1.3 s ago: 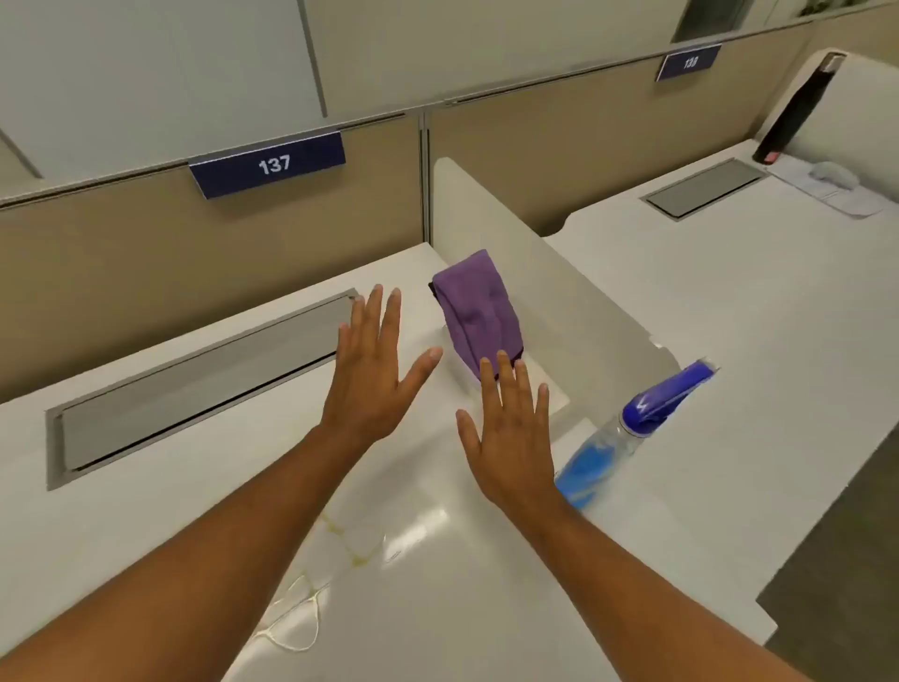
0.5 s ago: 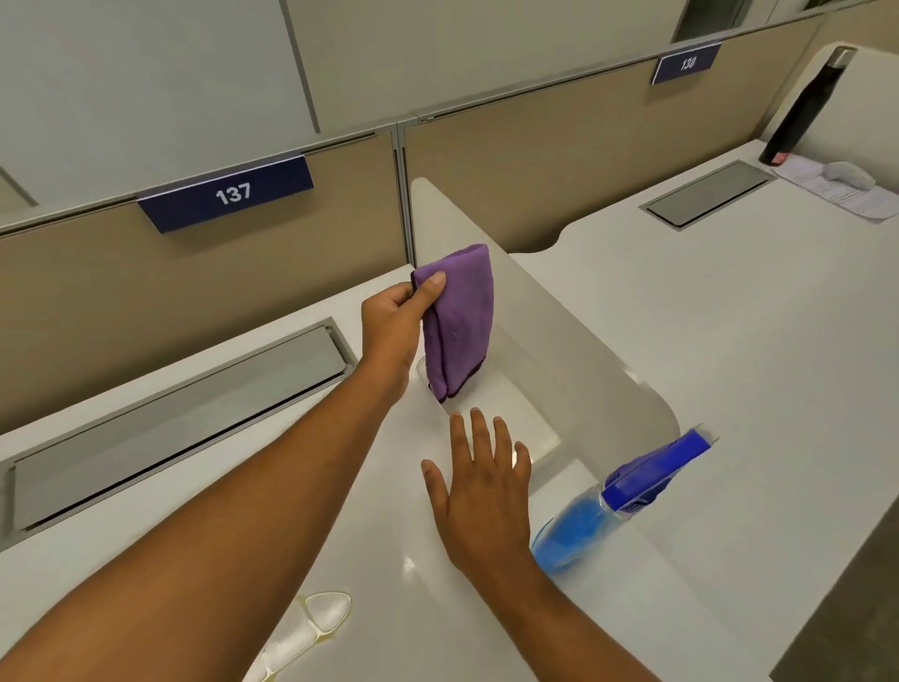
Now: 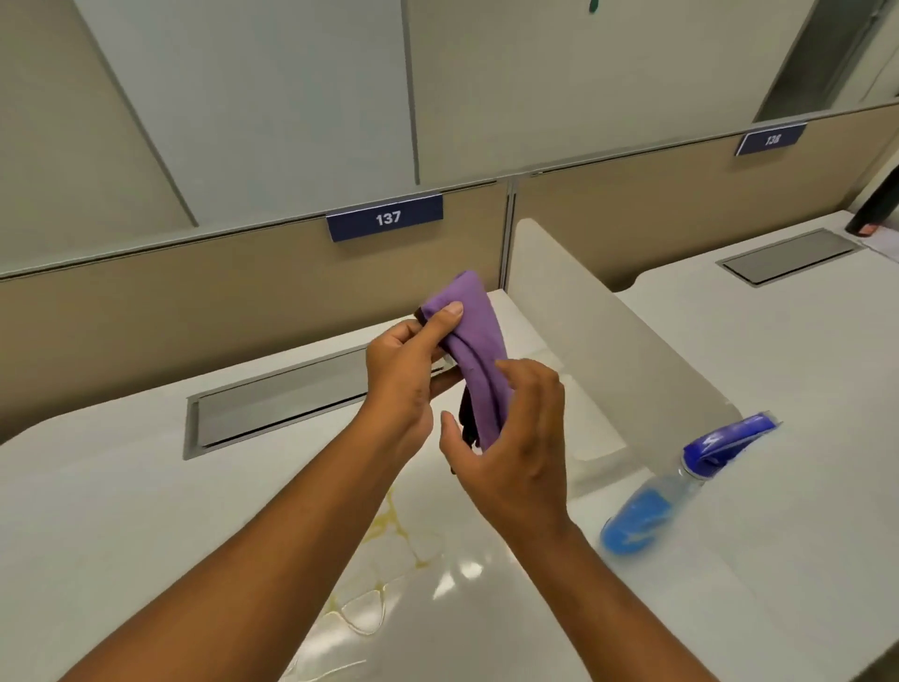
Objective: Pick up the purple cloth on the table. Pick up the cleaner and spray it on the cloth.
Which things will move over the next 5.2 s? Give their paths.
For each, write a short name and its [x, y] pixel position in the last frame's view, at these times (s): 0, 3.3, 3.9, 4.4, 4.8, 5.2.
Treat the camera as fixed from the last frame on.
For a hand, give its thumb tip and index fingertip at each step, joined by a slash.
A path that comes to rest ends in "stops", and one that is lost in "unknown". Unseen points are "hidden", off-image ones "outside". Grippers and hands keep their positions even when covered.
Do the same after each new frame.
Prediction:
purple cloth with black trim: [475, 352] [378, 613] [353, 653] [343, 610] [350, 586] [370, 617]
blue spray cleaner bottle: [671, 491] [542, 647] outside outside outside [586, 583]
left hand: [460, 311]/[456, 321] [384, 558]/[377, 547] [319, 552]/[380, 531] [339, 513]/[397, 538] [341, 505]/[364, 526] [356, 514]/[397, 504]
right hand: [452, 414]/[501, 366] [415, 609]/[422, 599] outside outside outside/[477, 680] [565, 572]/[548, 539]

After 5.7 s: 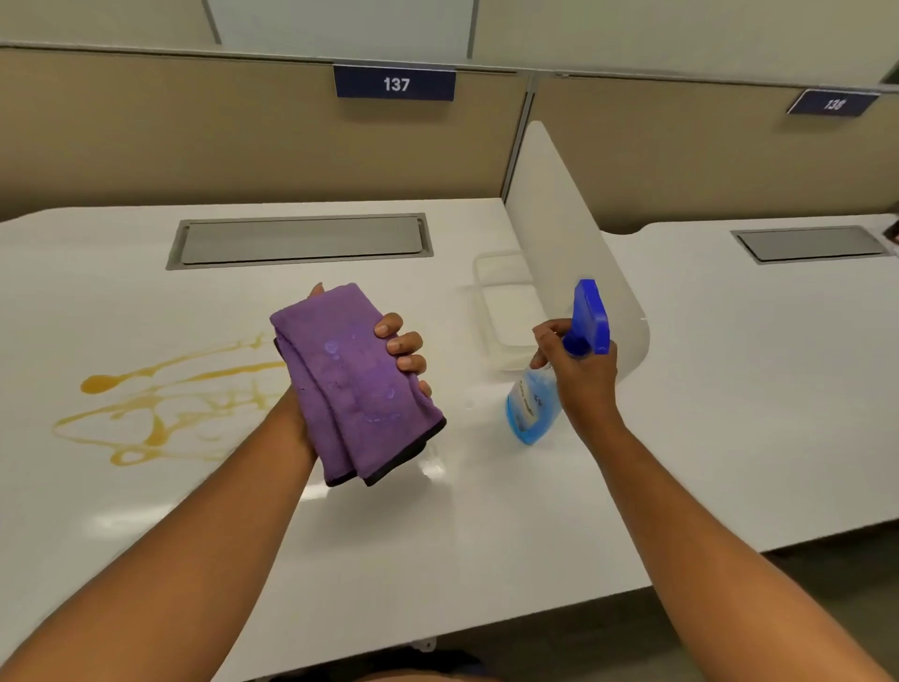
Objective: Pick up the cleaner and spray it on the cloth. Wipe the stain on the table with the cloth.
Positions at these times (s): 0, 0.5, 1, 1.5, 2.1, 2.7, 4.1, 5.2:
purple cloth with black trim: [355, 384] [415, 370] [263, 380] [192, 398] [169, 395] [121, 417] [87, 409] [255, 442]
blue spray cleaner bottle: [551, 377] [546, 372] [566, 394] stops
left hand: [367, 324]/[397, 337] [423, 310]/[470, 322] [223, 286]/[283, 333] [120, 339]/[172, 383] [110, 425]/[97, 407] [65, 508]/[3, 445] [62, 512]/outside [111, 513]/[88, 430]
right hand: [544, 328]/[544, 330] [528, 344]/[557, 322] [399, 461]/[402, 449] [194, 389]/[204, 356] [168, 397]/[166, 372] [113, 445]/[87, 417] [74, 435]/[46, 407] [254, 459]/[228, 429]

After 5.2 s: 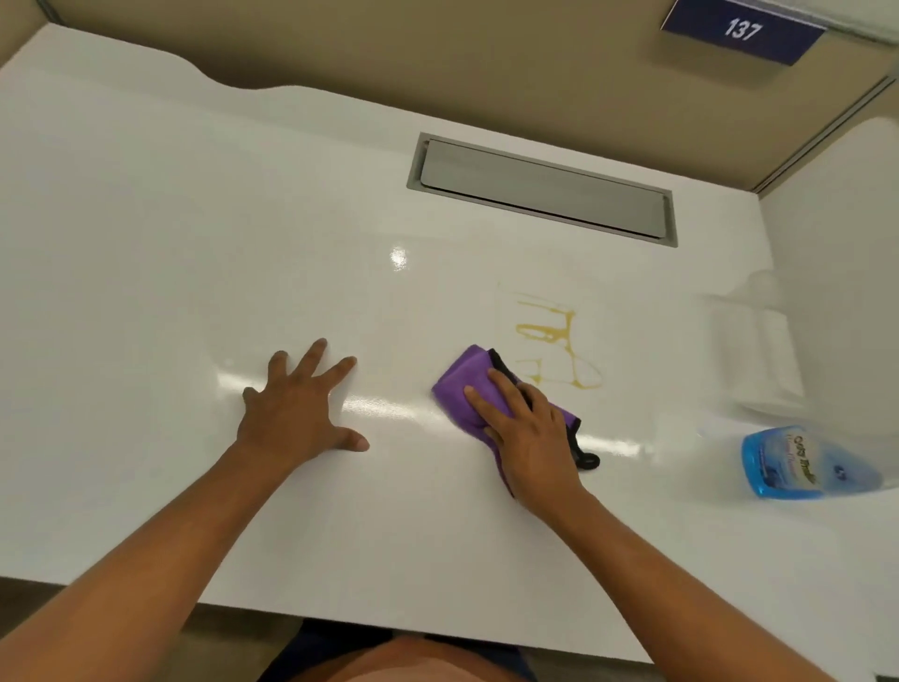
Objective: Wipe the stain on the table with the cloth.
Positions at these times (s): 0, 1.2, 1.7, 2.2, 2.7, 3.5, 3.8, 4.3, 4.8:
purple cloth with black trim: [499, 409] [529, 325] [559, 400] [443, 364] [598, 362] [552, 447] [513, 296] [317, 290] [594, 307]
left hand: [378, 443]/[355, 349] [376, 446]/[353, 353] [373, 442]/[350, 354] [371, 440]/[349, 355] [370, 440]/[349, 358] [373, 440]/[348, 354] [365, 437]/[329, 345] [332, 457]/[290, 351] [396, 423]/[371, 357]
right hand: [494, 426]/[473, 387] [508, 326]/[507, 289] [551, 409]/[539, 373] [434, 390]/[414, 342] [582, 366]/[577, 328] [556, 472]/[525, 435] [495, 296]/[491, 261] [322, 312]/[287, 277] [578, 308]/[582, 274]

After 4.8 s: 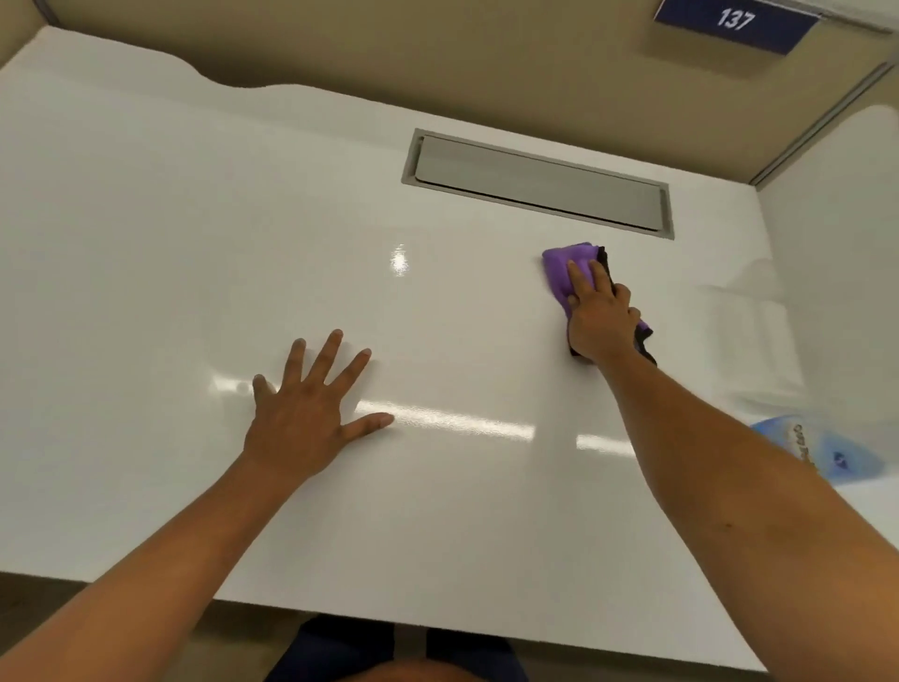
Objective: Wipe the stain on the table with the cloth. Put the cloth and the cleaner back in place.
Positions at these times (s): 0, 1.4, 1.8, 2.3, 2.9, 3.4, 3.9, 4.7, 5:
purple cloth with black trim: [590, 298] [387, 467] [329, 311] [513, 406] [615, 427] [625, 387] [677, 354] outside [894, 230]
left hand: [388, 414]/[364, 349] [297, 476]/[241, 377] [294, 488]/[226, 381] [381, 460]/[345, 347] [455, 464]/[432, 373] [557, 349]/[592, 364] [626, 334]/[645, 329] [855, 219]/[864, 203] [857, 229]/[853, 212]
right hand: [574, 300]/[577, 266] [398, 498]/[353, 467] [320, 330]/[298, 298] [523, 444]/[489, 375] [616, 442]/[603, 383] [680, 361]/[614, 371] [740, 315]/[697, 317] outside outside

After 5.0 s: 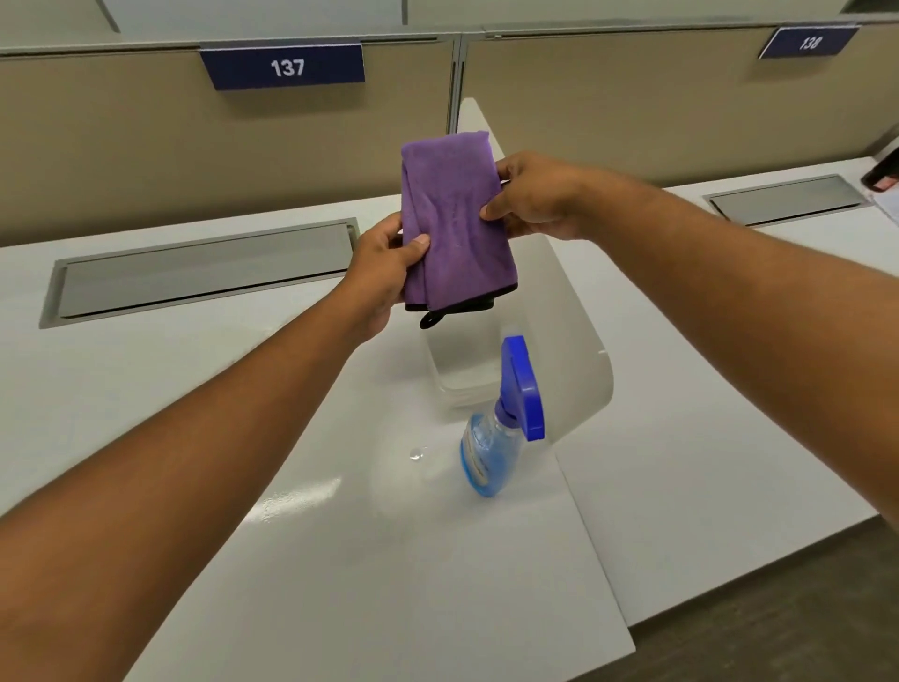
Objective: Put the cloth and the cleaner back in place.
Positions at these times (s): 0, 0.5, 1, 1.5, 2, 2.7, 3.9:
purple cloth with black trim: [455, 224] [455, 259] [456, 272] stops
blue spray cleaner bottle: [497, 430] [497, 430] [497, 430] [497, 430] [494, 426] [498, 293] [488, 335]
left hand: [421, 236]/[425, 217] [437, 263]/[422, 249] [429, 279]/[420, 262] [419, 295]/[394, 271] [424, 322]/[398, 293] [431, 337]/[406, 296] [337, 340]/[308, 295]
right hand: [485, 215]/[471, 200] [484, 252]/[473, 234] [475, 251]/[480, 239] [534, 385]/[512, 345] [467, 475]/[482, 402] [449, 284]/[516, 258] [445, 393]/[478, 390]

